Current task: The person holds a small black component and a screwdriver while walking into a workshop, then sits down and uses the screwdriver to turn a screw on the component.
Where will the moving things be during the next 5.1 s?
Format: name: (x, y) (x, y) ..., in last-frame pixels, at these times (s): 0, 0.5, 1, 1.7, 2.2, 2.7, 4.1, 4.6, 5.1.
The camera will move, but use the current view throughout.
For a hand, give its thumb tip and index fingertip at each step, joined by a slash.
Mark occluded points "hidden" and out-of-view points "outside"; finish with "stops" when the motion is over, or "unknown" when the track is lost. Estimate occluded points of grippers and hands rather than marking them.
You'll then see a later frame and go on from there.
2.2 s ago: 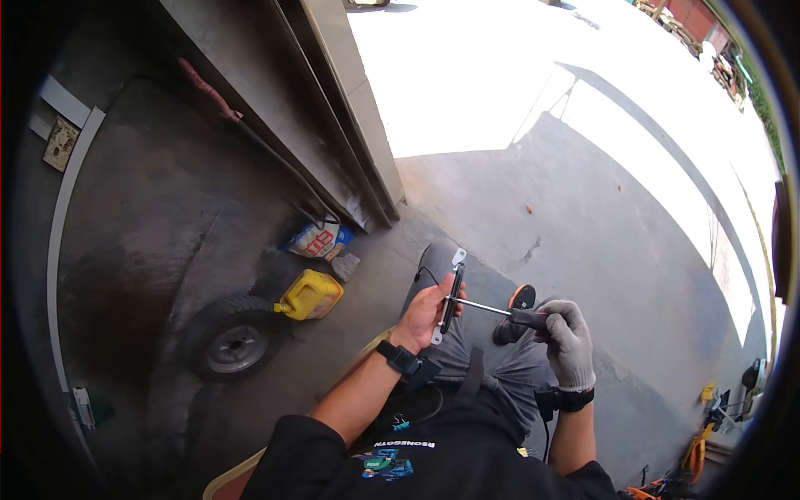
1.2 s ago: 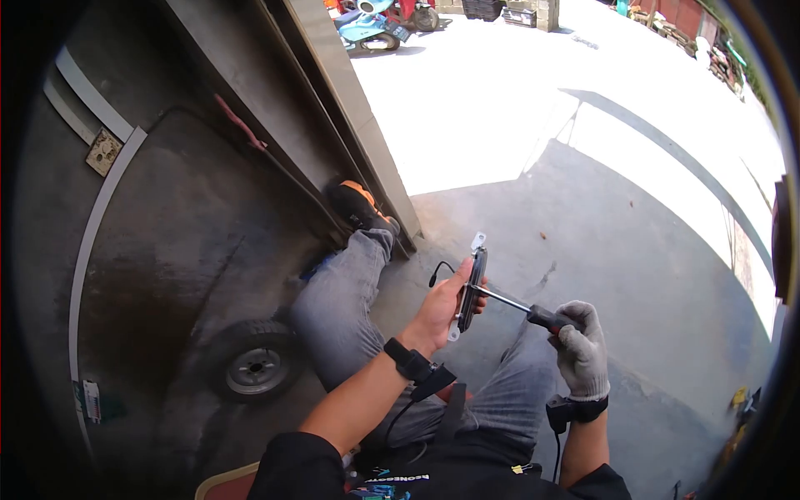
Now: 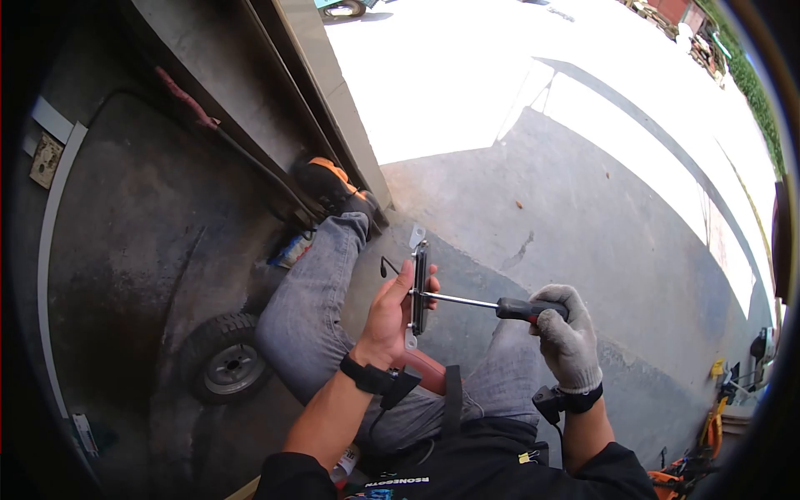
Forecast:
left hand: (403, 261)/(434, 269) (401, 267)/(427, 274) (408, 270)/(431, 277) (410, 272)/(430, 280) (414, 273)/(435, 282) stops
right hand: (546, 314)/(544, 295) (536, 315)/(532, 302) (543, 304)/(534, 298) (535, 324)/(530, 307) (541, 308)/(533, 297) (540, 305)/(534, 293) (537, 321)/(531, 309) (534, 319)/(524, 311) (532, 326)/(524, 310)

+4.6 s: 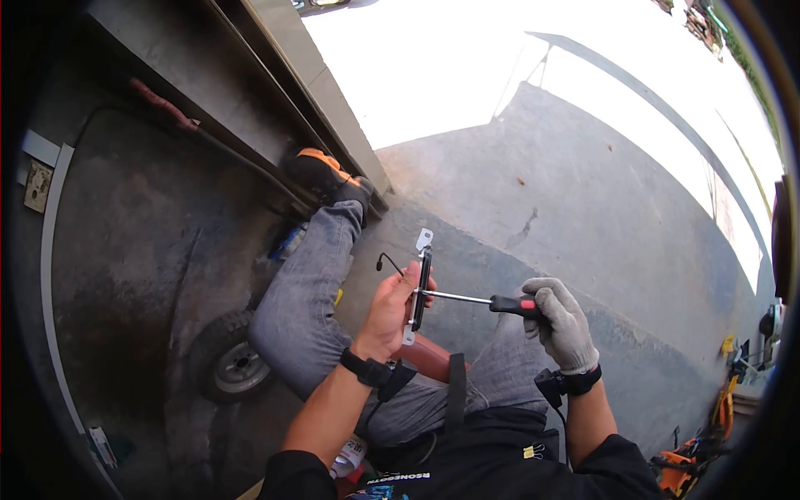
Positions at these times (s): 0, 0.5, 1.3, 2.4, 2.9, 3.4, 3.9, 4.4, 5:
right hand: (537, 300)/(526, 292) (535, 308)/(526, 291) (534, 310)/(527, 295) (543, 289)/(534, 276) (540, 295)/(532, 282) (534, 303)/(530, 285) (536, 296)/(525, 289) (539, 298)/(528, 286) (528, 309)/(520, 295)

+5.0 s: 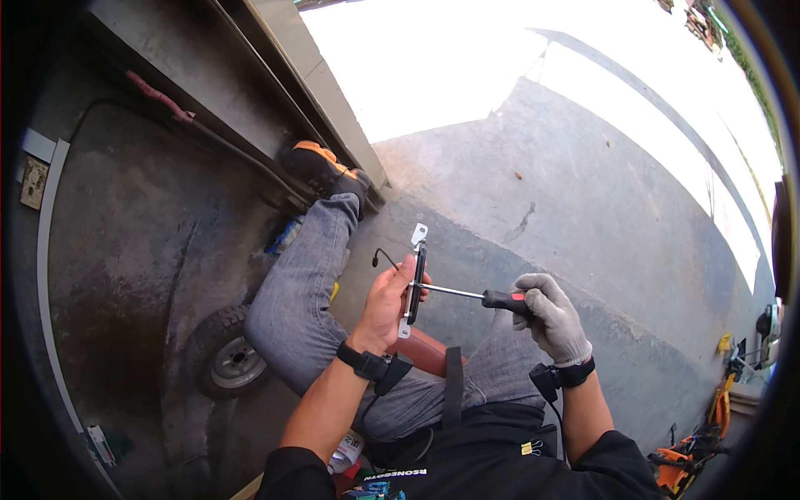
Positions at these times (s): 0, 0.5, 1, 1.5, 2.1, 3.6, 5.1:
black component with metal bracket and wire: (415, 282) (417, 284) (417, 284) (416, 282) (431, 293) (434, 305) (443, 302)
screwdriver with black and red handle: (485, 297) (487, 294) (488, 293) (519, 260) (451, 270) (423, 281) (458, 271)
left hand: (406, 257)/(426, 267) (407, 257)/(426, 268) (408, 258)/(427, 269) (406, 257)/(429, 270) (425, 265)/(444, 281) (430, 275)/(448, 284) (444, 272)/(458, 279)
right hand: (525, 304)/(518, 290) (535, 291)/(524, 280) (534, 298)/(528, 279) (551, 292)/(536, 272) (447, 305)/(453, 282) (443, 308)/(453, 288) (448, 300)/(458, 289)

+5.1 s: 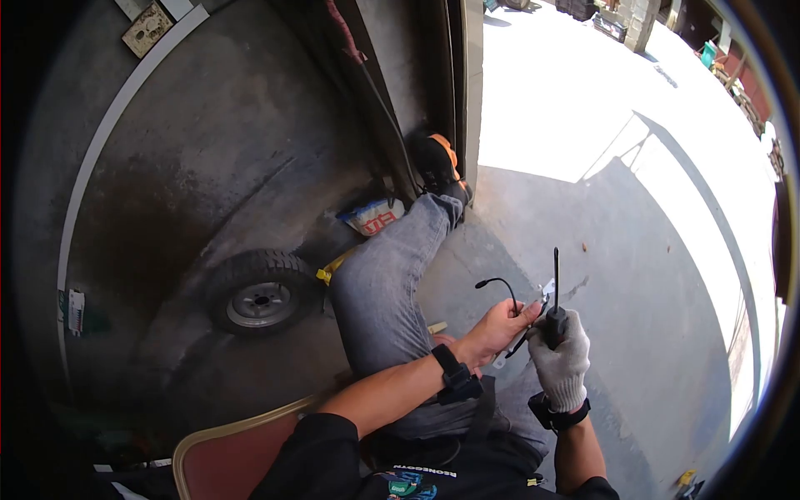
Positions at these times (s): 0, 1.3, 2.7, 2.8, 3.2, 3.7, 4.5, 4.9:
black component with metal bracket and wire: (526, 329) (527, 331) (519, 322) (520, 322) (516, 317) (515, 315) (516, 316) (508, 311)
screwdriver with black and red handle: (556, 306) (536, 316) (549, 313) (557, 313) (572, 336) (560, 377) (551, 381) (550, 372)
left hand: (536, 304)/(537, 315) (534, 307)/(535, 320) (517, 296)/(540, 314) (519, 296)/(540, 314) (514, 288)/(537, 314) (513, 284)/(537, 311) (518, 283)/(530, 309) (506, 278)/(520, 302)
right hand: (538, 328)/(551, 322) (537, 340)/(549, 324) (548, 341)/(560, 327) (548, 341)/(562, 327) (574, 367)/(576, 344) (577, 403)/(585, 381) (588, 382)/(572, 387) (586, 382)/(584, 371)

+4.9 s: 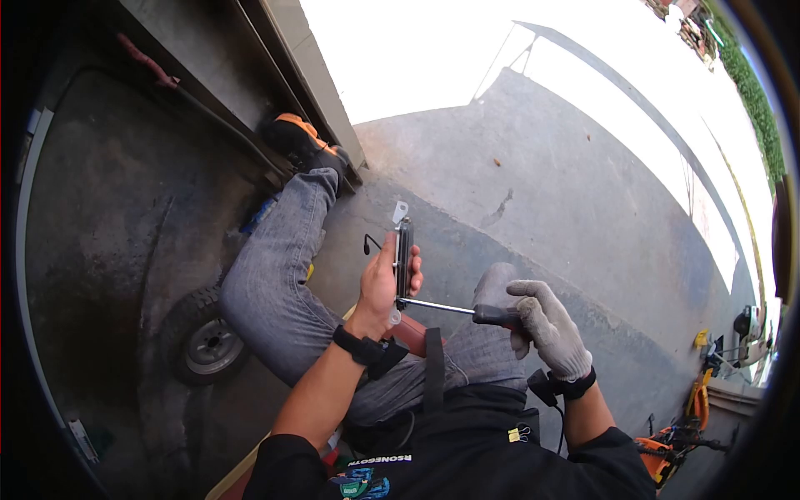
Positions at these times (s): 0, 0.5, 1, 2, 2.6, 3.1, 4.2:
right hand: (522, 311)/(517, 298) (529, 305)/(521, 292) (522, 312)/(517, 294) (525, 297)/(519, 281) (527, 292)/(520, 281) (524, 293)/(517, 282) (522, 293)/(515, 286)

